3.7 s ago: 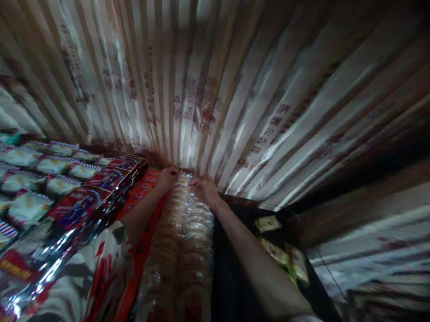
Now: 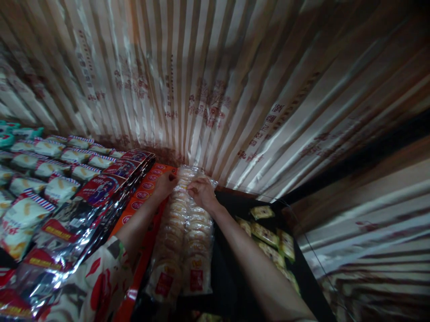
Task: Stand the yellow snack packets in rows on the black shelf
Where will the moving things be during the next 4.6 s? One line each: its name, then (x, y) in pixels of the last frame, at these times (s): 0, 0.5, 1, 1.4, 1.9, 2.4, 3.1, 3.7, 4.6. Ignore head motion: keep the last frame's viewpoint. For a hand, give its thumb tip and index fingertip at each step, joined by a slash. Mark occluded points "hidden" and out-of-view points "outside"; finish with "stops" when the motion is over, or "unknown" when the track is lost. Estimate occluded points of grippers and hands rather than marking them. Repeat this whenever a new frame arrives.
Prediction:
left hand: (177, 179)/(176, 180) (176, 185)/(174, 184) (175, 186)/(175, 186) (174, 188)/(173, 188) (174, 190)/(175, 190) (174, 190)/(175, 189) (173, 191)/(175, 190) (172, 192)/(169, 194) (172, 193)/(169, 197)
right hand: (189, 191)/(187, 192) (191, 186)/(188, 186) (186, 197)/(186, 197) (188, 193)/(186, 195) (187, 193)/(186, 193) (185, 199)/(184, 201) unknown

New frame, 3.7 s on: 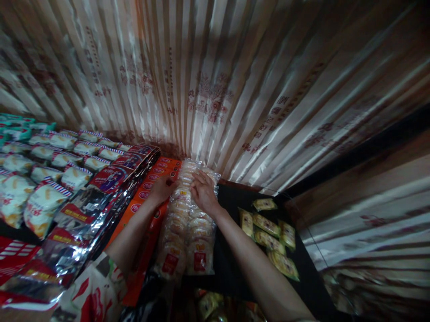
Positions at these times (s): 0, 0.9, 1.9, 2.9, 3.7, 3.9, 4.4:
left hand: (177, 183)/(175, 185) (177, 183)/(174, 187) (174, 192)/(174, 194) (174, 198)/(171, 200) (171, 205)/(168, 205) stops
right hand: (193, 188)/(190, 188) (189, 198)/(187, 198) (187, 206)/(187, 207) (189, 205)/(187, 205) (184, 208)/(183, 208) (185, 209)/(183, 208) (183, 220)/(183, 221)

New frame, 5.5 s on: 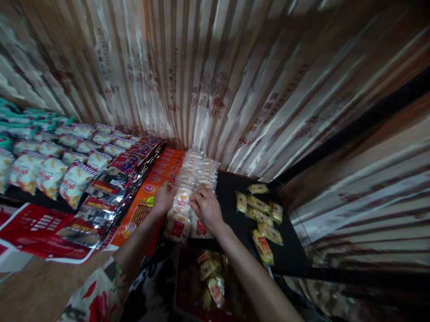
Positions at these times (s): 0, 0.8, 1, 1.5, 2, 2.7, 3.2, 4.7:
left hand: (175, 188)/(174, 191) (175, 194)/(171, 195) (175, 194)/(171, 197) (174, 193)/(171, 196) (174, 193)/(172, 195) (173, 204)/(171, 204) (176, 211)/(177, 215) (206, 155)/(207, 157)
right hand: (190, 202)/(190, 201) (191, 196)/(193, 199) (192, 198)/(192, 198) (186, 214)/(189, 215) (183, 222)/(188, 217) (187, 213)/(188, 212) (197, 201)/(195, 199) (218, 159)/(216, 159)

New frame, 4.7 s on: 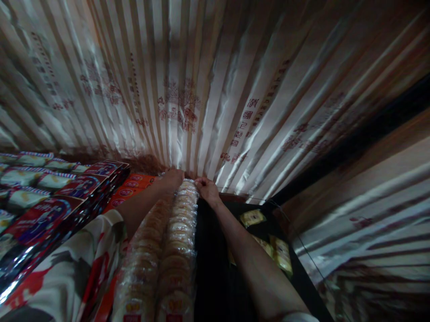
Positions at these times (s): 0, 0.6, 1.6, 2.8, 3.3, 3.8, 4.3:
left hand: (181, 179)/(183, 181) (181, 179)/(183, 181) (183, 181)/(184, 183) (184, 188)/(182, 189) (181, 186)/(180, 188) (181, 187)/(181, 188) (182, 190)/(178, 191)
right hand: (197, 182)/(195, 182) (195, 188)/(194, 190) (195, 185)/(193, 186) (196, 193)/(197, 196) (196, 198)/(197, 201) (193, 199)/(197, 201) (197, 195)/(198, 198)

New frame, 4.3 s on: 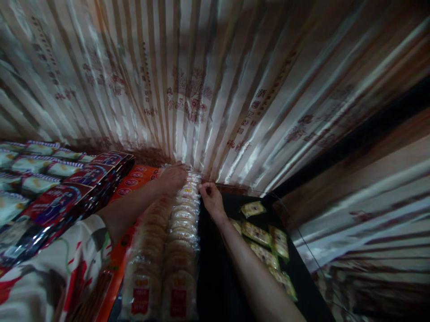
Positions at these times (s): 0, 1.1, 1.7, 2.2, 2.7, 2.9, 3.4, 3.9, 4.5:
left hand: (186, 180)/(183, 182) (185, 190)/(182, 190) (186, 187)/(183, 188) (185, 194)/(181, 196) (185, 195)/(183, 194) (184, 201)/(182, 202) (182, 199)/(180, 200) (180, 209)/(179, 209) (180, 206)/(179, 207)
right hand: (201, 186)/(202, 189) (201, 195)/(201, 200) (198, 199)/(196, 202) (198, 205)/(200, 210) (197, 205)/(197, 209) (197, 204)/(196, 208) (193, 219)/(196, 221) (196, 211)/(195, 213) (197, 227)/(198, 232)

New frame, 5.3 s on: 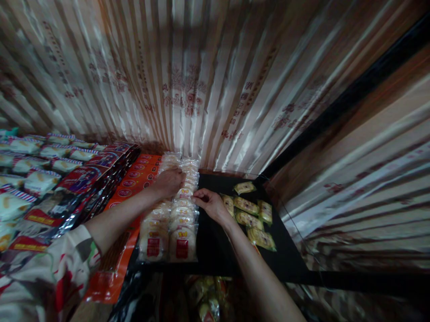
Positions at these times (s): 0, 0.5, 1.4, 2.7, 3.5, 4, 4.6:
left hand: (182, 182)/(181, 184) (183, 185)/(182, 185) (182, 191)/(180, 193) (179, 195)/(176, 195) (182, 199)/(179, 197) (182, 207)/(179, 207) (181, 207)/(177, 209)
right hand: (194, 199)/(194, 198) (195, 195)/(194, 195) (194, 205)/(197, 208) (194, 210)/(199, 217) (193, 205)/(194, 208) (194, 205)/(196, 207) (193, 219)/(194, 223)

